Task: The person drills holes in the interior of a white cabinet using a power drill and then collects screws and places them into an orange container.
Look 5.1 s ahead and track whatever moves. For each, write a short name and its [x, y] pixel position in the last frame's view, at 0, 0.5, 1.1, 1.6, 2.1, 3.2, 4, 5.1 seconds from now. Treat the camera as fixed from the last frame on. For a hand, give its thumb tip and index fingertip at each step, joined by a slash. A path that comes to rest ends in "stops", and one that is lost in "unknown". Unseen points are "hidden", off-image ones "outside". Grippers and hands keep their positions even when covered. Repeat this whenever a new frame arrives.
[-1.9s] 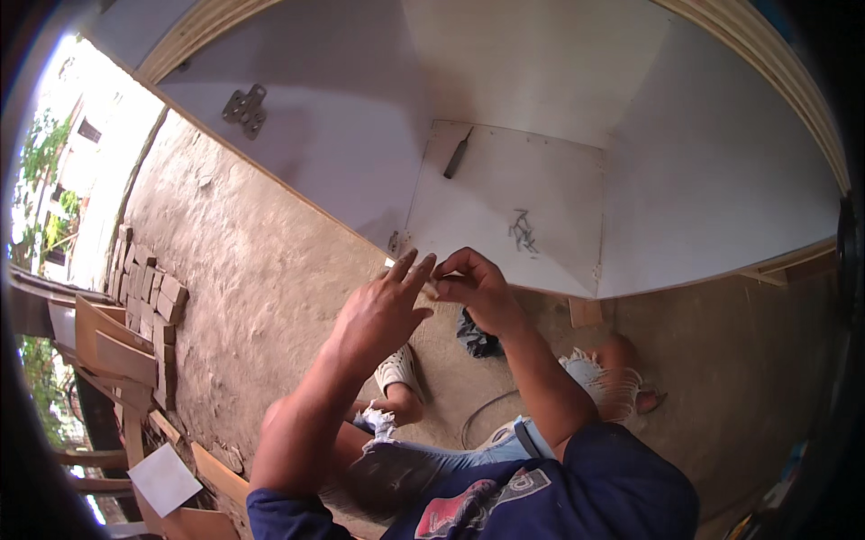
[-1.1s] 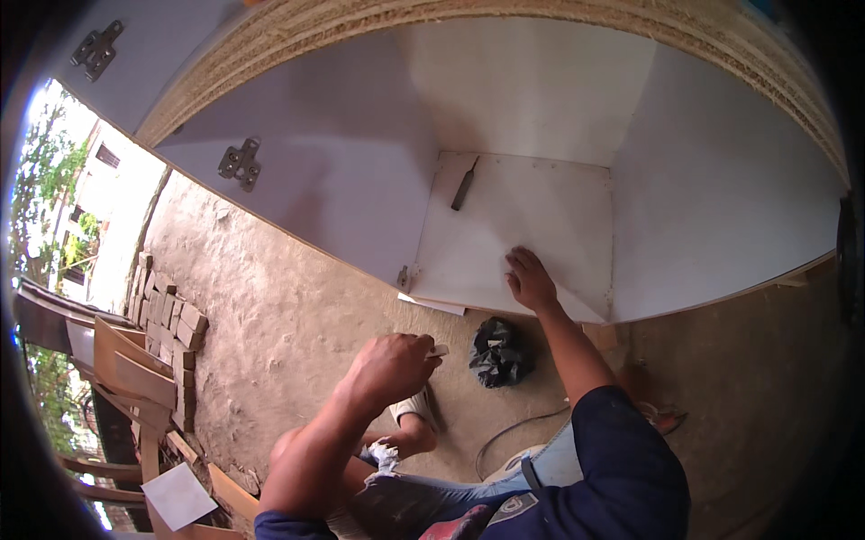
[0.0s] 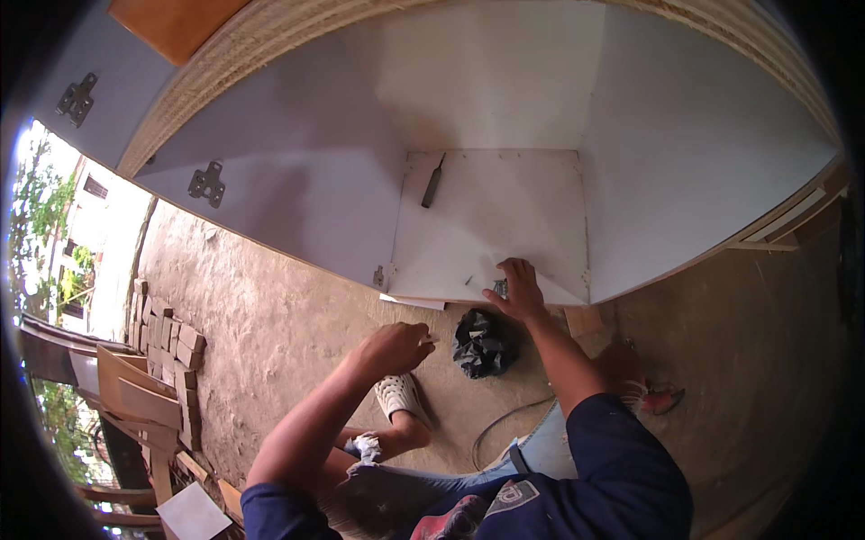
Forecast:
small white plastic bracket: [428, 339] [464, 278] [474, 239] stops
left hand: [434, 344]/[423, 336] [466, 280]/[456, 273] [478, 244]/[467, 239] [479, 245]/[469, 240] [479, 244]/[469, 238] [478, 242]/[468, 237] [478, 240]/[467, 234] [504, 309]/[511, 297]
right hand: [488, 291]/[503, 264] [509, 278]/[528, 257] [510, 178]/[526, 157] [487, 166]/[491, 150] [475, 182]/[474, 180] [499, 193]/[501, 194] [495, 181]/[495, 180] [542, 293]/[540, 300]

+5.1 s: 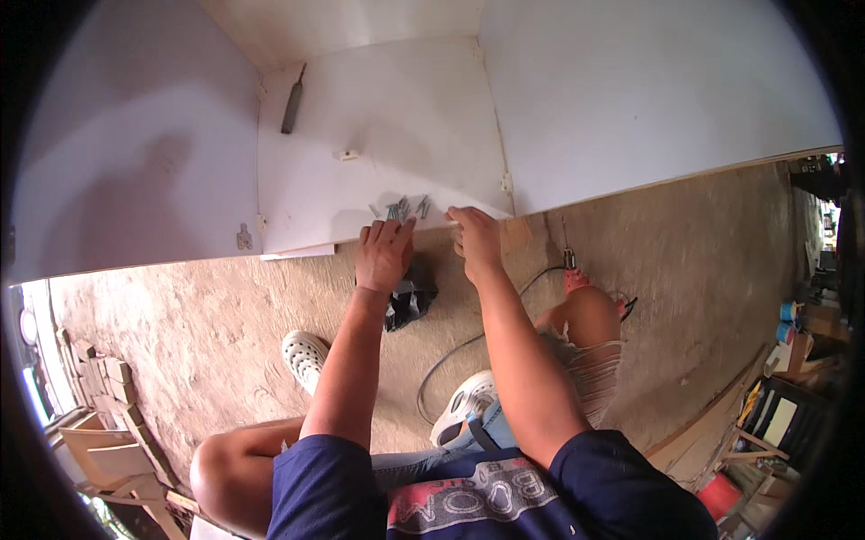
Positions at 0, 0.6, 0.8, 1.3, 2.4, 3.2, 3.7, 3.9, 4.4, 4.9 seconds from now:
pile of silver screws: [401, 209] [401, 209] [401, 209] [401, 209] [401, 209] [401, 209] [395, 213] [397, 217] [397, 247] [393, 247]
left hand: [406, 239]/[411, 223] [407, 234]/[410, 230] [406, 233]/[409, 229] [513, 183]/[516, 168] [383, 242]/[403, 240] [406, 226]/[430, 227] [405, 225]/[423, 222] [404, 225]/[420, 221] [395, 231]/[406, 222] [389, 232]/[400, 219]
right hand: [450, 211]/[449, 221] [454, 206]/[452, 215] [463, 202]/[460, 212] [533, 141]/[517, 160] unknown

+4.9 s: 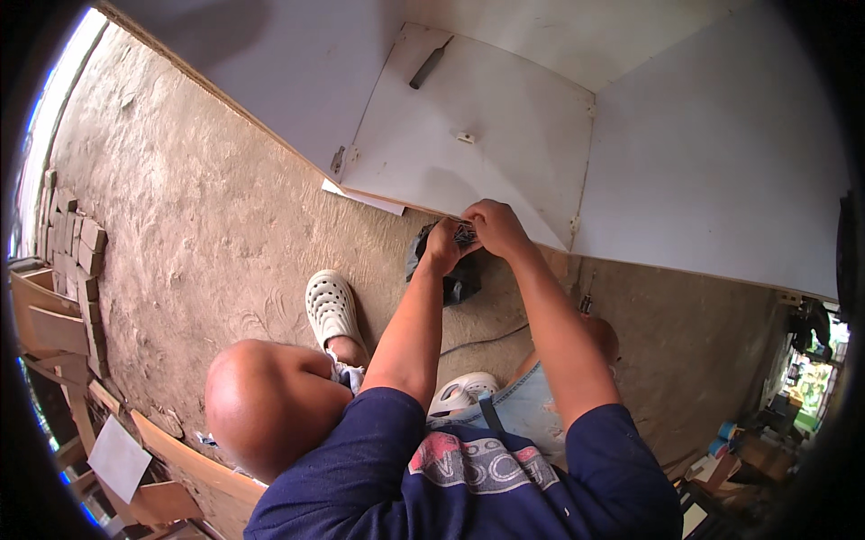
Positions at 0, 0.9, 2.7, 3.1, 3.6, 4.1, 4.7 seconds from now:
pile of silver screws: [465, 235] [463, 236] [480, 259] hidden hidden hidden hidden
left hand: [458, 219]/[470, 212] [462, 222]/[470, 224] [483, 222]/[495, 244] [463, 314]/[467, 331] unknown

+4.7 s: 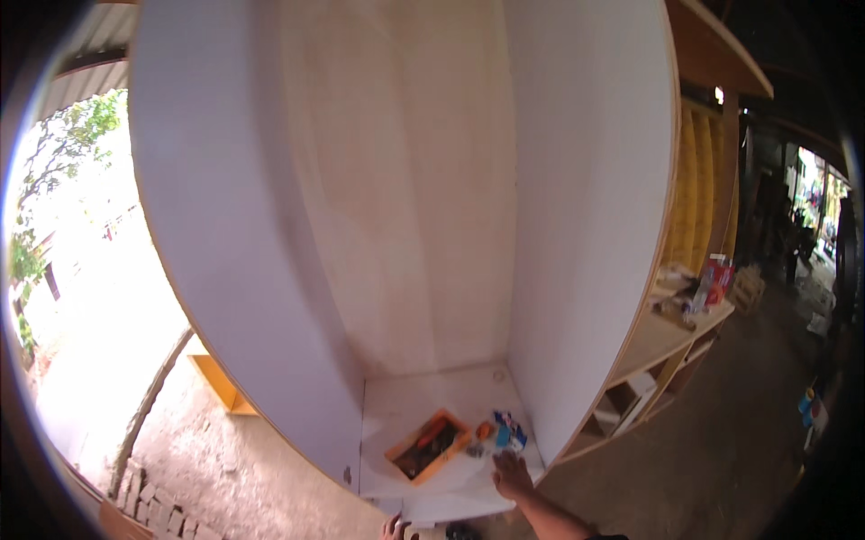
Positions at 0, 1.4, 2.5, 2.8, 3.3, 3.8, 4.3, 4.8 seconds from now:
left hand: [416, 531]/[407, 515] [419, 459]/[408, 450] [407, 475]/[398, 473] [410, 478]/[399, 468] stops
right hand: [493, 473]/[496, 453] [497, 450]/[498, 434] [486, 465]/[491, 452] [454, 451]/[452, 447] [438, 455]/[430, 447] [428, 460]/[420, 454] [431, 455]/[429, 453] [430, 445]/[432, 439]

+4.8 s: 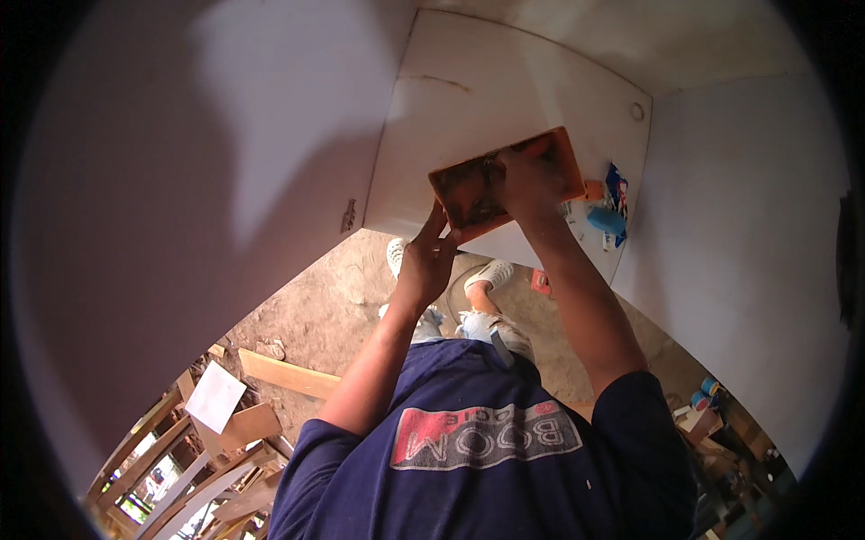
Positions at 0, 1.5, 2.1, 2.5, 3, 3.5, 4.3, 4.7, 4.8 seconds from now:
orange rectangular container: [506, 184] [518, 170] [508, 171] [505, 172] [509, 172] [521, 168] [554, 168] [548, 165] [548, 162]
red-orange utility knife: hidden hidden hidden hidden hidden hidden [485, 178] [446, 219] [449, 213]
left hand: [454, 233]/[437, 195] [454, 234]/[440, 200] [455, 234]/[438, 200] [456, 233]/[437, 198] [456, 231]/[438, 196] [455, 231]/[439, 195] [451, 233]/[434, 199] [447, 236]/[445, 217] [450, 234]/[449, 215]
right hand: [495, 172]/[500, 161] [482, 194]/[481, 189] [510, 193]/[505, 188] [492, 180]/[485, 176] [513, 187]/[510, 187] [474, 211]/[483, 187] [499, 206]/[500, 171] [459, 236]/[456, 195] [469, 231]/[467, 194]

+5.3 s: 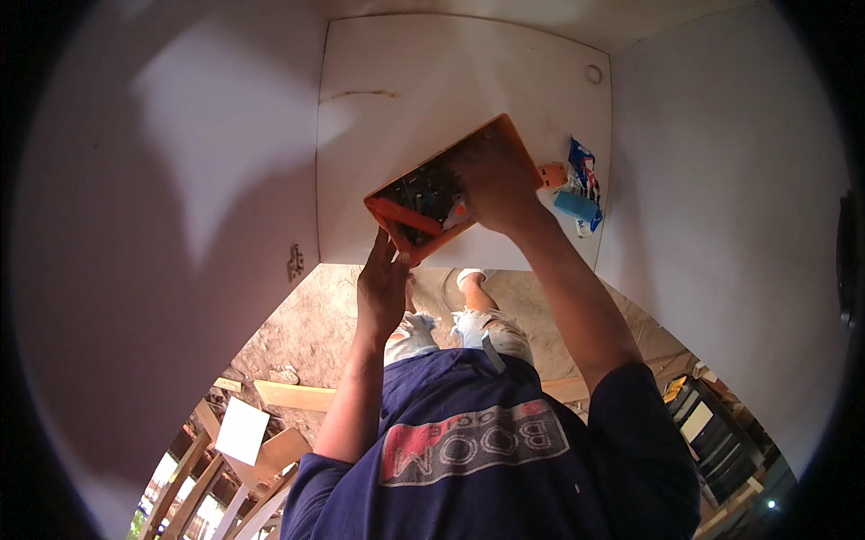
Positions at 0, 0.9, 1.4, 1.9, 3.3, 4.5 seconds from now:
orange rectangular container: [453, 186] [446, 187] [450, 184] [439, 165] hidden hidden
left hand: [405, 256]/[386, 220] [404, 254]/[384, 220] [400, 248]/[386, 221] [387, 217]/[384, 207] [596, 324]/[595, 312] [673, 387]/[672, 382]
right hand: [468, 182]/[450, 161] [510, 179]/[490, 165] [531, 244]/[530, 233] [491, 319]/[496, 310] [614, 440]/[613, 436] [661, 467]/[659, 465]

